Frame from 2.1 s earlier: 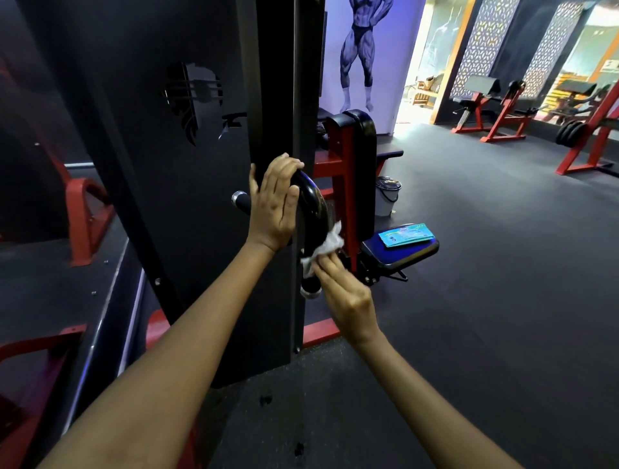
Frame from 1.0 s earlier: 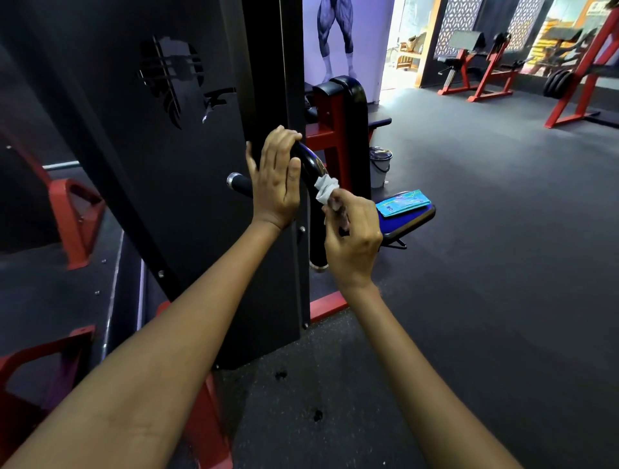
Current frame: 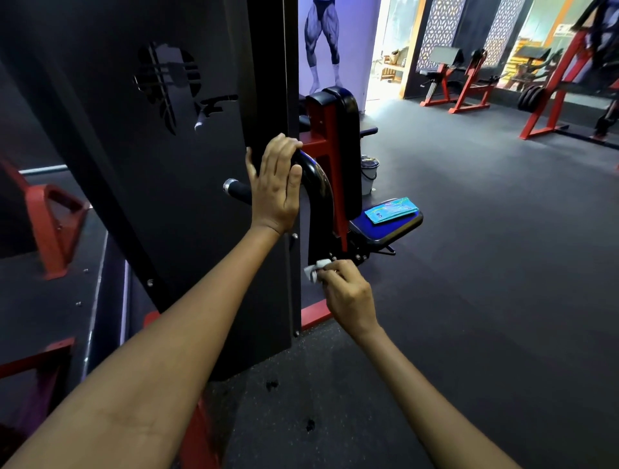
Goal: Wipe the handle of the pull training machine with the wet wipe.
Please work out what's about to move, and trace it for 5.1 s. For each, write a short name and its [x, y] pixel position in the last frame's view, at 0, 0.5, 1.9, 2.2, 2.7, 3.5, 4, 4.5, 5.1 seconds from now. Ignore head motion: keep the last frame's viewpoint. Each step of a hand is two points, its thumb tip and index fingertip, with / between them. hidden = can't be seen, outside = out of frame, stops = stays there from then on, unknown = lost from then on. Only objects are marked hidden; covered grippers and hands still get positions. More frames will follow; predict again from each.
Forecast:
white wet wipe: [316, 269] [327, 236] [332, 269] [331, 246] [336, 174] [324, 219] [319, 209] [323, 244] [298, 153]
left hand: [292, 163]/[297, 145] [293, 160]/[297, 141] [289, 164]/[294, 145] [289, 163]/[293, 145] [289, 165]/[293, 147] [294, 160]/[290, 149] [296, 161]/[290, 142] [297, 161]/[286, 149] [325, 233]/[288, 230]
right hand: [328, 259]/[326, 262] [340, 236]/[335, 228] [331, 287]/[323, 282] [330, 273]/[323, 266] [336, 180]/[333, 171] [333, 231]/[323, 216] [330, 230]/[318, 220] [329, 248]/[317, 243] [309, 161]/[300, 154]

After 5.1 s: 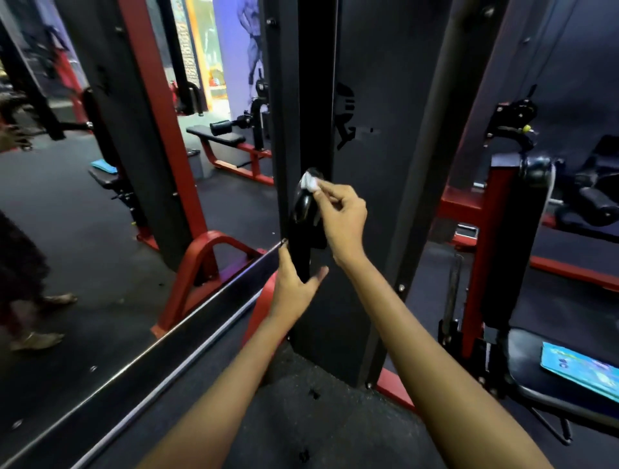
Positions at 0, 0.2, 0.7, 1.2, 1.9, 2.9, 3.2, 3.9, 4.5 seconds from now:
white wet wipe: [309, 182] [300, 202] [302, 168] [332, 162] [300, 184] [297, 191] [299, 185] [343, 202] [352, 205]
left hand: [323, 268]/[296, 243] [312, 270]/[295, 252] [308, 273]/[294, 252] [310, 273]/[297, 254] [308, 273]/[295, 252] [308, 276]/[291, 250] [307, 275]/[292, 250] [335, 222]/[301, 192] [329, 176]/[298, 179]
right hand: [316, 192]/[317, 184] [310, 211]/[304, 200] [308, 179]/[300, 177] [344, 162]/[332, 154] [316, 178]/[306, 178] [308, 209]/[294, 210] [308, 192]/[297, 189] [359, 205]/[343, 197] [361, 206]/[355, 211]

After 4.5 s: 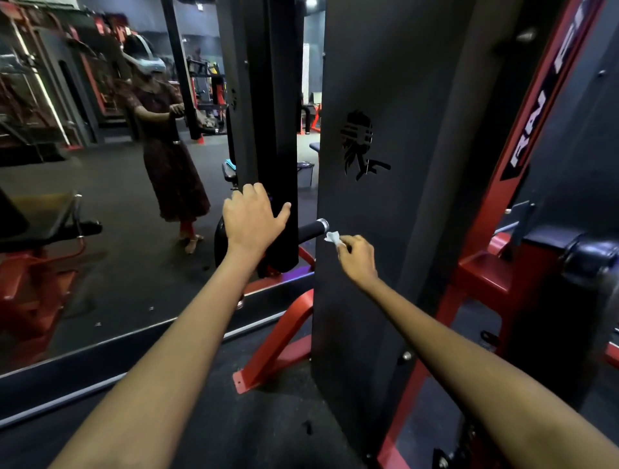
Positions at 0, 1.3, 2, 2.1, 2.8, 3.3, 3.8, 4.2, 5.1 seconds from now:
white wet wipe: [333, 238] [304, 245] [304, 227] [313, 223] [300, 243] [302, 245] [298, 230] [300, 227] [303, 236]
left hand: [285, 200]/[254, 197] [291, 203]/[257, 205] [292, 204]/[258, 206] [292, 204]/[259, 207] [289, 203]/[256, 206] [284, 202]/[254, 204] [284, 213]/[249, 190] [275, 214]/[250, 189] [273, 214]/[251, 189]
right hand: [341, 242]/[336, 246] [310, 239]/[300, 238] [313, 229]/[310, 226] [322, 226]/[316, 223] [304, 243]/[302, 237] [300, 252]/[303, 251] [309, 225]/[301, 224] [311, 227]/[305, 227] [310, 235]/[301, 235]

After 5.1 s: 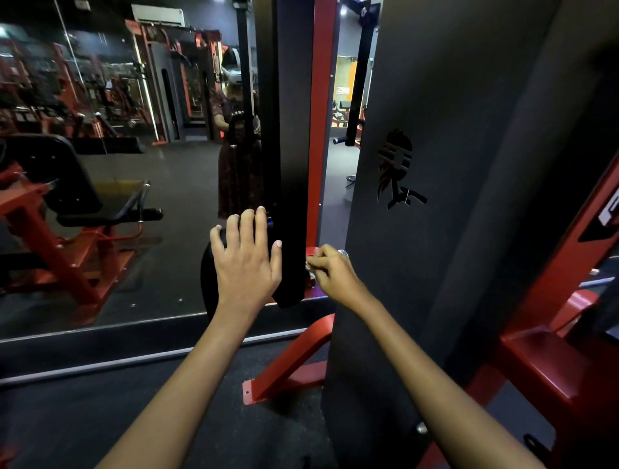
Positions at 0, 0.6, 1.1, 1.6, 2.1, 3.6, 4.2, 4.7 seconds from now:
white wet wipe: [310, 265] [339, 249] [344, 252] [313, 268] [296, 300] [280, 253] [261, 202] [259, 203]
left hand: [271, 238]/[251, 208] [271, 239]/[251, 209] [271, 239]/[250, 210] [270, 239]/[252, 208] [227, 273]/[233, 226] [235, 287]/[223, 265] stops
right hand: [318, 265]/[309, 263] [347, 255]/[337, 247] [345, 261]/[342, 257] [319, 273]/[316, 264] [294, 302]/[298, 298] [283, 251]/[283, 243] [270, 218]/[268, 198] [270, 213]/[266, 207]

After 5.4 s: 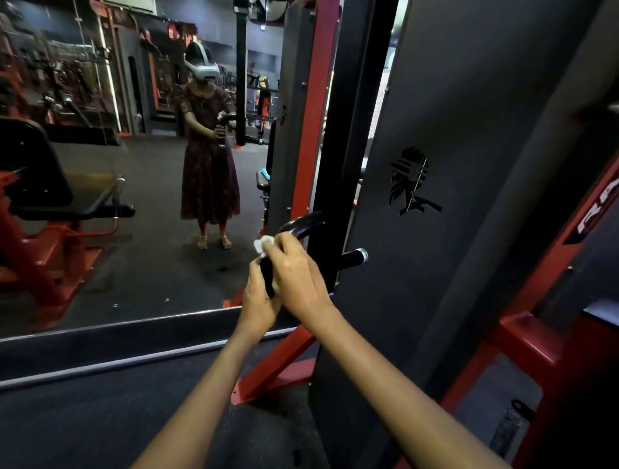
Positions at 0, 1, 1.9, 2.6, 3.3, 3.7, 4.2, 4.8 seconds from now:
white wet wipe: [263, 245] [321, 235] [284, 222] [304, 208] [272, 234] [288, 219] [287, 225] [274, 228]
left hand: [284, 285]/[270, 256] [283, 285]/[270, 256] [282, 286]/[268, 255] [281, 287]/[265, 255] [282, 291]/[265, 258] [281, 290]/[264, 256] [282, 292]/[271, 270] [278, 319]/[268, 301]
right hand: [274, 259]/[269, 247] [335, 256]/[324, 241] [297, 237]/[289, 232] [324, 219]/[316, 200] [280, 253]/[274, 238] [304, 230]/[293, 211] [307, 235]/[294, 218] [291, 244]/[282, 223]

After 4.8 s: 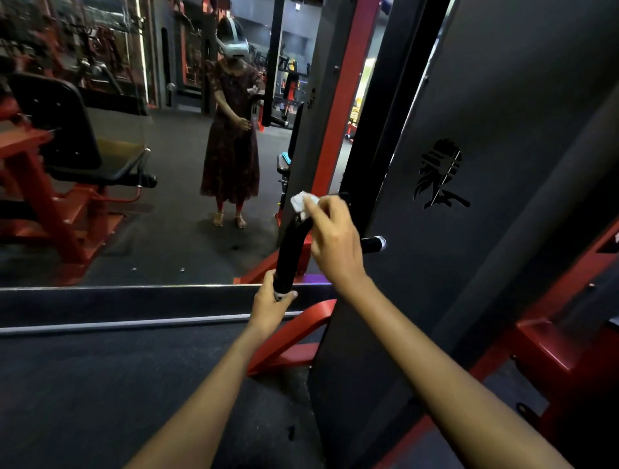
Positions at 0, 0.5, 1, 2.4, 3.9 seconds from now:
white wet wipe: [303, 203] [276, 268] [272, 286] hidden [379, 236]
left hand: [293, 295]/[286, 277] [289, 299]/[283, 275] [289, 303]/[286, 284] [298, 292]/[279, 276] [285, 296]/[276, 287]
right hand: [317, 221]/[310, 200] [287, 285]/[276, 268] [287, 291]/[279, 279] [289, 279]/[286, 278] [384, 245]/[377, 236]

